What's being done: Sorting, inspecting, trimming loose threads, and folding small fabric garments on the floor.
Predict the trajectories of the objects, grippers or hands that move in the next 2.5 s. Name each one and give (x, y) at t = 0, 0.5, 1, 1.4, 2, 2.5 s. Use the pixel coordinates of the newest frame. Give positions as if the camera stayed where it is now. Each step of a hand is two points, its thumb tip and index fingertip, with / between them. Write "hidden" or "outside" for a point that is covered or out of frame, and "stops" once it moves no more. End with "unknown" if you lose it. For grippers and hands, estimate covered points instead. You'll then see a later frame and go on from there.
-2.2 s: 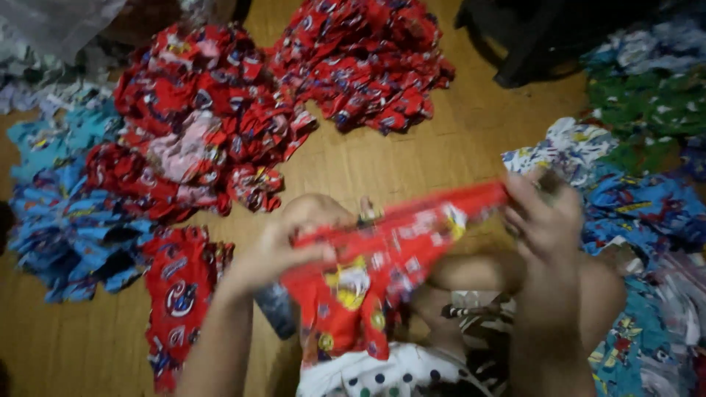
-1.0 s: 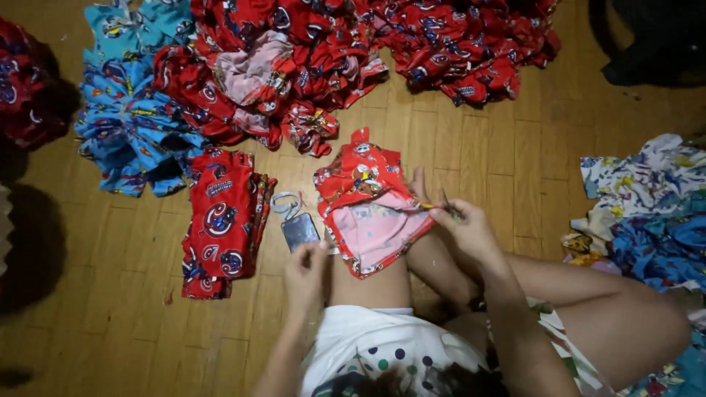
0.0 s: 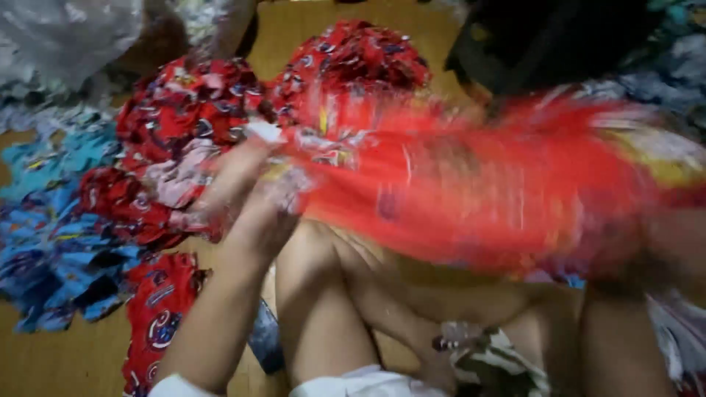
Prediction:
red cartoon-print T-shirt: (463, 187) (452, 208) (438, 205) (420, 215) (430, 210) (427, 209)
green-handled thread snips: (514, 188) (589, 155) hidden hidden hidden hidden
left hand: (259, 162)/(274, 168) (382, 133)/(396, 128) (379, 204)/(382, 203) (390, 187)/(386, 171) (301, 80)/(298, 77) (297, 72)/(284, 65)
right hand: (605, 188)/(594, 164) (567, 167)/(564, 163) (508, 241)/(512, 248) (478, 200)/(481, 202) (509, 179)/(511, 182) (505, 187)/(505, 183)

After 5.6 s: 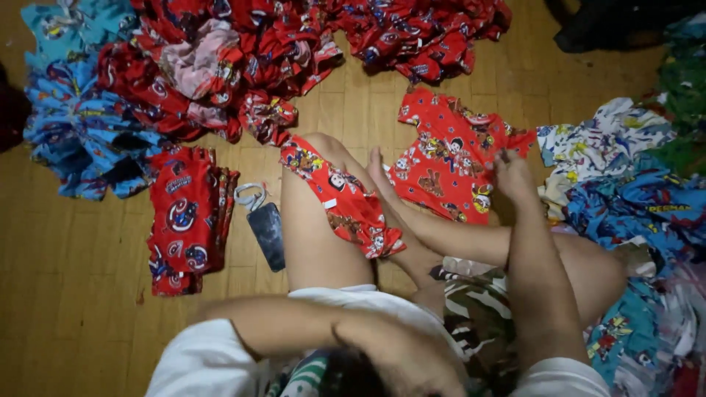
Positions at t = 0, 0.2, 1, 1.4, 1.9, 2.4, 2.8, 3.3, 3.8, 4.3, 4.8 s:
red cartoon-print shorts: (342, 198) (342, 198) (342, 198) (342, 198) (342, 198) (355, 178) (376, 170) (369, 174) (367, 173) (353, 219) (339, 209)
green-handled thread snips: (502, 160) (496, 163) (494, 170) (490, 168) (469, 185) (458, 252) (447, 244) (448, 239) (448, 236) (505, 227) (478, 220)
left hand: (399, 376)/(430, 366) outside (431, 391)/(433, 388) outside (420, 245)/(423, 241) (424, 207)/(409, 201) (422, 195)/(408, 185) (418, 194)/(407, 186) (423, 200)/(412, 191) (376, 224)/(385, 205) (268, 160)/(270, 162)
right hand: (499, 159)/(497, 159) (495, 163)/(492, 164) (492, 171)/(489, 171) (489, 172)/(486, 168) (459, 190)/(459, 186) (439, 255)/(457, 228) (423, 242)/(437, 225) (424, 232)/(435, 219) (426, 229)/(437, 216) (501, 231)/(504, 219) (470, 229)/(476, 212)

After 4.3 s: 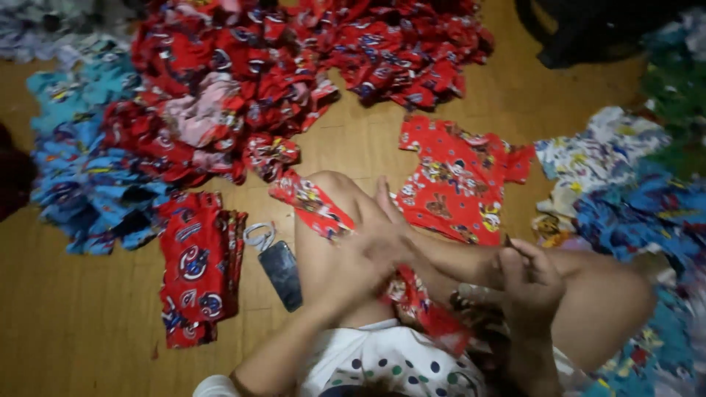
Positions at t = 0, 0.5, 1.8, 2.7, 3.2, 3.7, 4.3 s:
red cartoon-print shorts: (370, 259) (349, 245) (410, 276) (355, 223) (350, 216) (363, 248) (395, 247)
green-handled thread snips: (512, 251) (485, 246) (450, 258) (452, 243) (425, 240) (439, 243) (501, 213)
left hand: (387, 258)/(394, 238) (276, 201)/(278, 203) (398, 259)/(407, 238) (314, 196)/(302, 171) (394, 276)/(381, 258) (367, 272)/(365, 238) (345, 229)/(327, 202)
right hand: (509, 256)/(511, 244) (478, 256)/(482, 238) (418, 263)/(430, 234) (420, 248)/(427, 228) (402, 242)/(401, 234) (406, 248)/(406, 232) (459, 230)/(466, 195)

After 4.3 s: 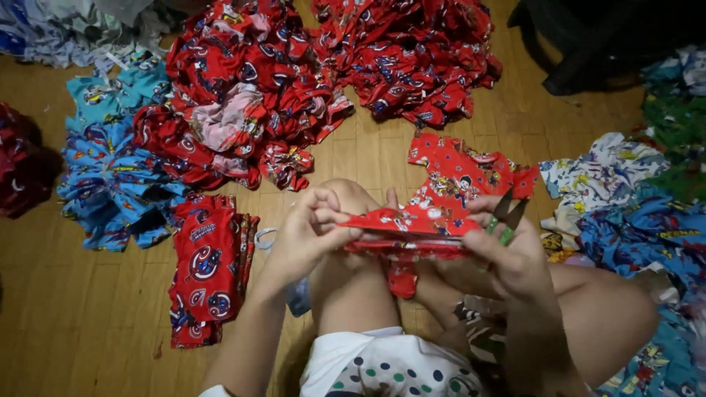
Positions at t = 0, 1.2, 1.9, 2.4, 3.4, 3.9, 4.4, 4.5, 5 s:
red cartoon-print shorts: (406, 240) (408, 251) (409, 230) (406, 231) (453, 254) (466, 178) (510, 168) (522, 153) (488, 188)
green-handled thread snips: (504, 221) (577, 247) (492, 221) (472, 232) hidden hidden outside outside (675, 147)
left hand: (355, 230)/(338, 205) (306, 196)/(308, 208) (425, 223)/(392, 204) (425, 221)/(395, 203) (362, 267)/(373, 239) (335, 222)/(365, 175) (426, 176)/(405, 151) (454, 159)/(427, 137) (475, 107)/(474, 89)
right hand: (463, 235)/(471, 203) (583, 266)/(566, 272) (464, 229)/(477, 200) (449, 243)/(455, 219) (575, 303)/(575, 282) (599, 228)/(594, 202) (699, 211)/(659, 171) outside/(686, 162) (621, 158)/(618, 139)

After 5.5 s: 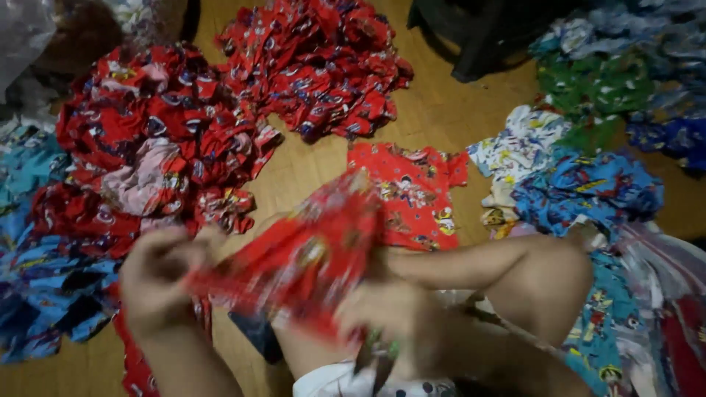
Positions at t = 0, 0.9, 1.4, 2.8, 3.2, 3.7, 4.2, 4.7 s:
red cartoon-print T-shirt: (414, 193) (414, 193) (414, 193) (418, 187) (419, 164) (424, 168) (227, 196) (141, 348)
red cartoon-print shorts: (303, 259) (314, 273) (357, 233) (418, 164) hidden hidden hidden hidden
green-handled thread snips: (375, 353) (357, 285) hidden (477, 198) (466, 196) (404, 196) (319, 195) hidden
left hand: (202, 279)/(187, 240) (285, 215)/(275, 202) (218, 251)/(204, 244) (379, 195)/(377, 200) (374, 160)/(359, 154) (399, 164)/(385, 153) (199, 227)/(165, 223) outside
right hand: (384, 356)/(354, 336) (343, 306)/(343, 280) (366, 223)/(360, 213) (469, 207)/(471, 209) (466, 169)/(467, 175) (450, 194)/(449, 191) (294, 169)/(296, 156) (149, 262)/(146, 245)

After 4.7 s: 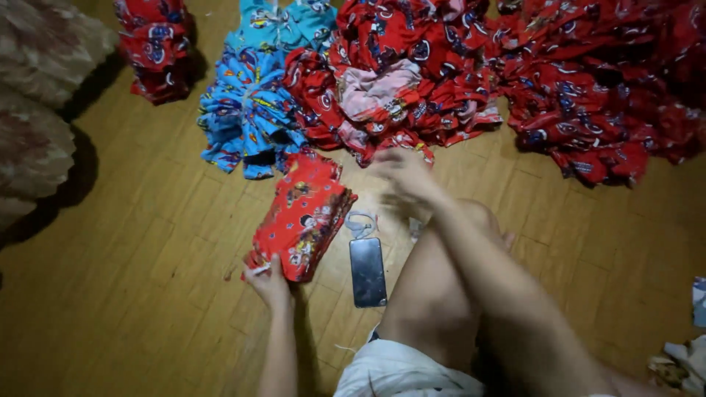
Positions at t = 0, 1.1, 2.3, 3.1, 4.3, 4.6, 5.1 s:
red cartoon-print T-shirt: (301, 218) (425, 275) stops
red printed garment with pale inside: (397, 146) (413, 133) (455, 289) outside (559, 338) (573, 351) (560, 361)
green-handled thread snips: hidden outside (539, 366) outside outside outside outside
left hand: (274, 251)/(242, 256) (433, 88)/(438, 77) (580, 312)/(590, 310) outside (645, 364)/(671, 366) (659, 383)/outside (630, 384)/(626, 381)
right hand: (373, 177)/(378, 159) outside (533, 357)/(528, 349) outside outside outside outside

